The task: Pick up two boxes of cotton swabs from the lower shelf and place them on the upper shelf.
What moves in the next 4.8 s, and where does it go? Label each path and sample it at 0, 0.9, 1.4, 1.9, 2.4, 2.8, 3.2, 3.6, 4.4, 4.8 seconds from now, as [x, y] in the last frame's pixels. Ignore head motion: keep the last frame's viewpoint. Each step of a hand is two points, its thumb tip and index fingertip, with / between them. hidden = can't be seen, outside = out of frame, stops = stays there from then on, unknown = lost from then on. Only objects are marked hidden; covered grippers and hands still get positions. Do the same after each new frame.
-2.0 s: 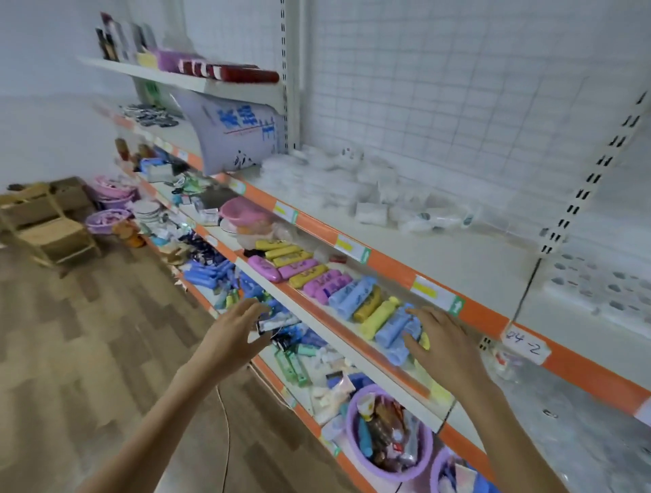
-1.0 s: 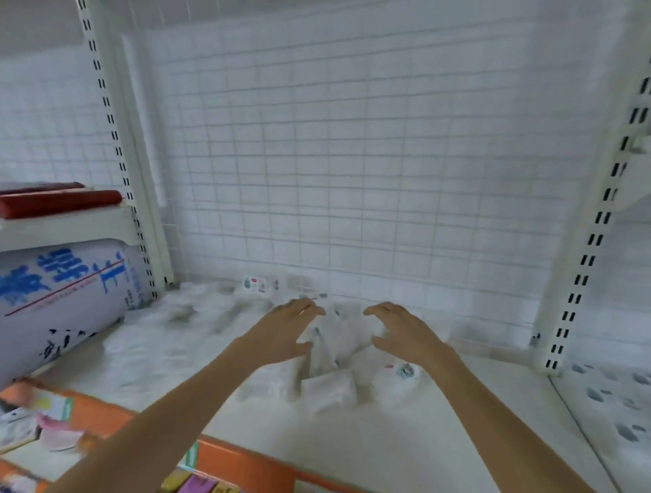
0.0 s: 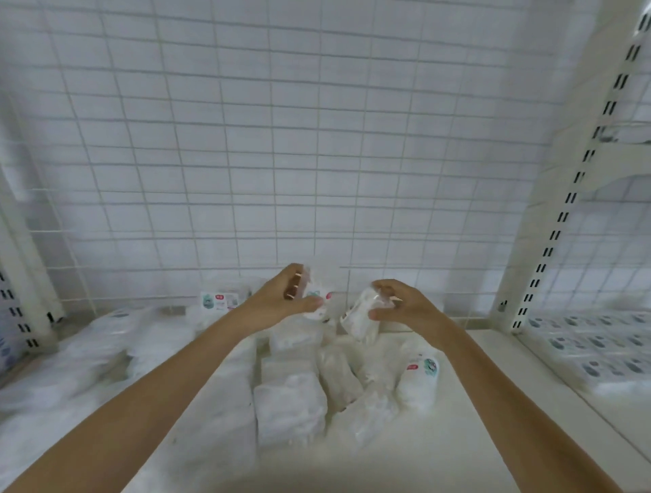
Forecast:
round clear cotton swab container: [315, 296] [326, 313] [610, 432] outside outside outside outside outside outside outside
round clear cotton swab container: [364, 313] [436, 348] outside hidden outside outside outside outside outside outside
left hand: [325, 300]/[315, 283] [322, 285]/[335, 295] [613, 394]/[636, 409] outside outside outside outside outside outside outside
right hand: [366, 316]/[368, 287] [449, 321]/[427, 320] outside unknown

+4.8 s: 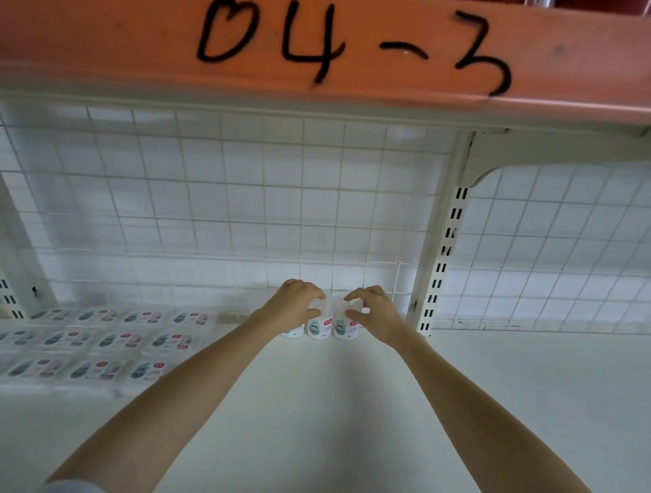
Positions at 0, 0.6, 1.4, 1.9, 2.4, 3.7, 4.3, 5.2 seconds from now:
left hand: [321, 308]/[325, 291] [280, 365]/[281, 352] unknown
right hand: [347, 313]/[346, 301] [407, 385]/[404, 359] outside unknown

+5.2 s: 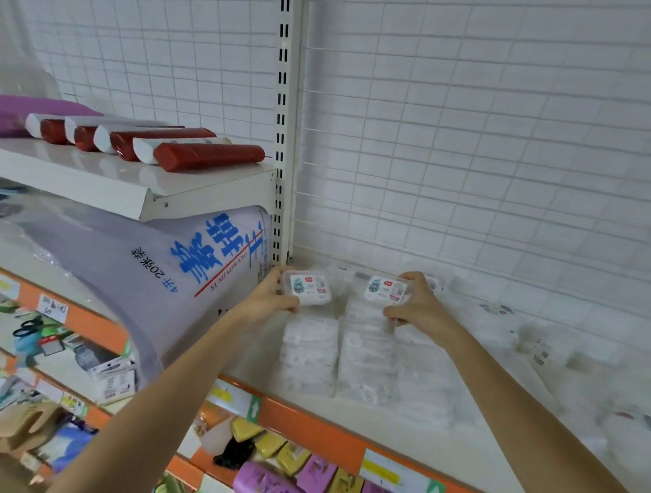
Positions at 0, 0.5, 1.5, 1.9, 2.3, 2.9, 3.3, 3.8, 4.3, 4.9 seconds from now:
flat clear cotton swab box: [307, 288] [381, 299] outside outside outside outside outside outside outside outside
flat clear cotton swab box: [388, 291] [498, 348] hidden hidden outside outside outside outside outside outside
left hand: [298, 307]/[299, 274] [364, 325]/[370, 284] outside outside outside outside outside outside unknown
right hand: [384, 314]/[395, 280] [499, 377]/[510, 328] unknown

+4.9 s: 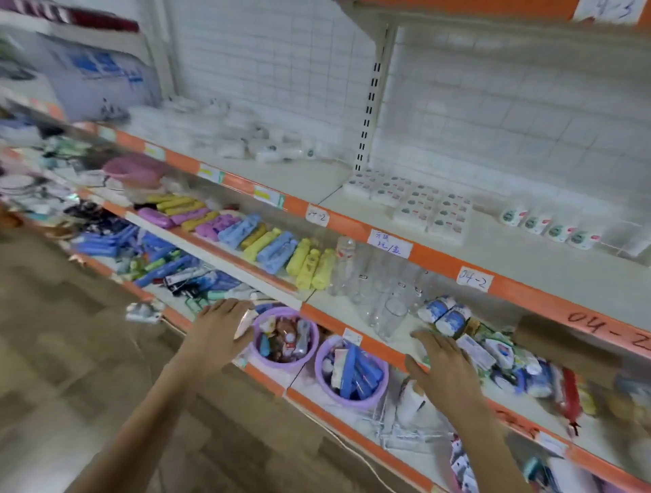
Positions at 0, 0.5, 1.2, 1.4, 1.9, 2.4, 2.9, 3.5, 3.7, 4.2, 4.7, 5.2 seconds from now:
flat clear cotton swab box: hidden hidden hidden hidden [163, 109] [174, 114] [162, 98] [162, 88] [162, 89] [158, 97] [171, 104] [193, 144]
flat clear cotton swab box: hidden hidden hidden hidden [194, 110] [189, 115] [190, 101] [187, 98] [187, 97] [189, 98] [193, 119] [197, 177]
left hand: [248, 341]/[245, 322] [72, 292]/[70, 276] [92, 149]/[95, 137] [118, 120]/[123, 116] [161, 113]/[169, 106] [168, 121]/[179, 110] [157, 96]/[167, 101] [159, 81]/[164, 84] [161, 83]/[161, 83] [159, 110]/[160, 90] [170, 116]/[174, 95] [181, 146]/[211, 143]
right hand: [408, 375]/[413, 349] [224, 266]/[229, 248] [189, 148]/[194, 137] [203, 122]/[206, 112] [186, 113]/[193, 107] [180, 121]/[191, 112] [191, 87]/[196, 98] [193, 97]/[193, 91] [192, 99]/[194, 91] [191, 114]/[196, 92] [197, 134]/[210, 114] [195, 198]/[220, 183]

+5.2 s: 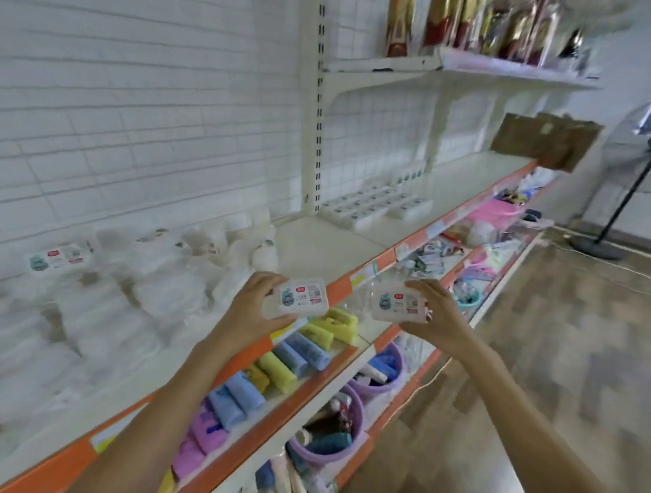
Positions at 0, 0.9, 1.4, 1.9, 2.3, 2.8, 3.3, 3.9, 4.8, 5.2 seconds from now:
flat clear cotton swab box: [300, 298] [432, 251] [384, 208] [364, 228] [369, 227] [367, 228] stops
flat clear cotton swab box: [399, 304] [520, 268] [442, 204] [383, 220] stops
left hand: [297, 317]/[288, 283] [437, 262]/[425, 236] [392, 216]/[380, 198] [371, 232]/[362, 217] [385, 228]/[364, 222] [384, 228]/[359, 221] [376, 231]/[358, 219] [434, 238]/[413, 241] outside outside
right hand: [400, 329]/[406, 287] [526, 281]/[524, 251] [451, 212]/[444, 191] [398, 221]/[385, 208] [399, 219]/[384, 203] [398, 219]/[387, 209] [398, 220]/[389, 210] [470, 223]/[462, 218] [440, 354]/[412, 342] [332, 386]/[304, 373]

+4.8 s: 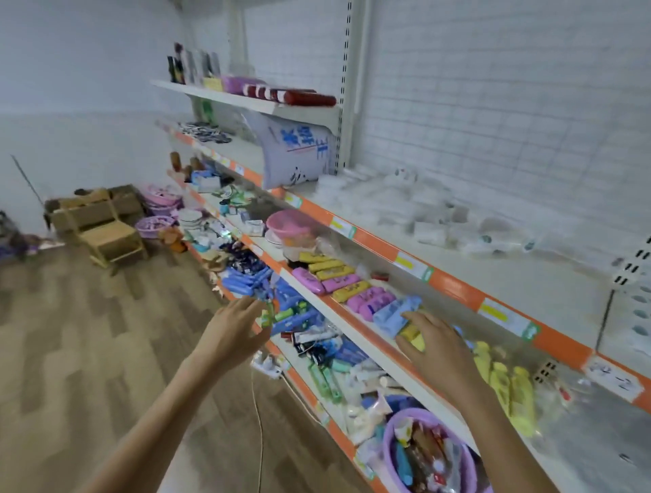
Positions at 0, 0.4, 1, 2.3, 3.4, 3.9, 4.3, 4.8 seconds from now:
flat clear cotton swab box: hidden hidden hidden [372, 188] [355, 164] [369, 172] [410, 217] [487, 321]
flat clear cotton swab box: hidden hidden hidden [397, 193] [395, 178] [412, 191] [457, 263] [531, 458]
left hand: [269, 327]/[266, 313] [262, 247]/[266, 234] [327, 180]/[329, 173] [363, 188]/[374, 184] [347, 173]/[357, 159] [362, 182]/[371, 164] [397, 226]/[416, 205] [467, 324]/[498, 300]
right hand: [398, 332]/[402, 310] [353, 257]/[357, 244] [390, 189]/[395, 183] [401, 201]/[400, 191] [387, 188]/[404, 171] [402, 201]/[423, 185] [438, 272]/[476, 260] [487, 459]/[565, 479]

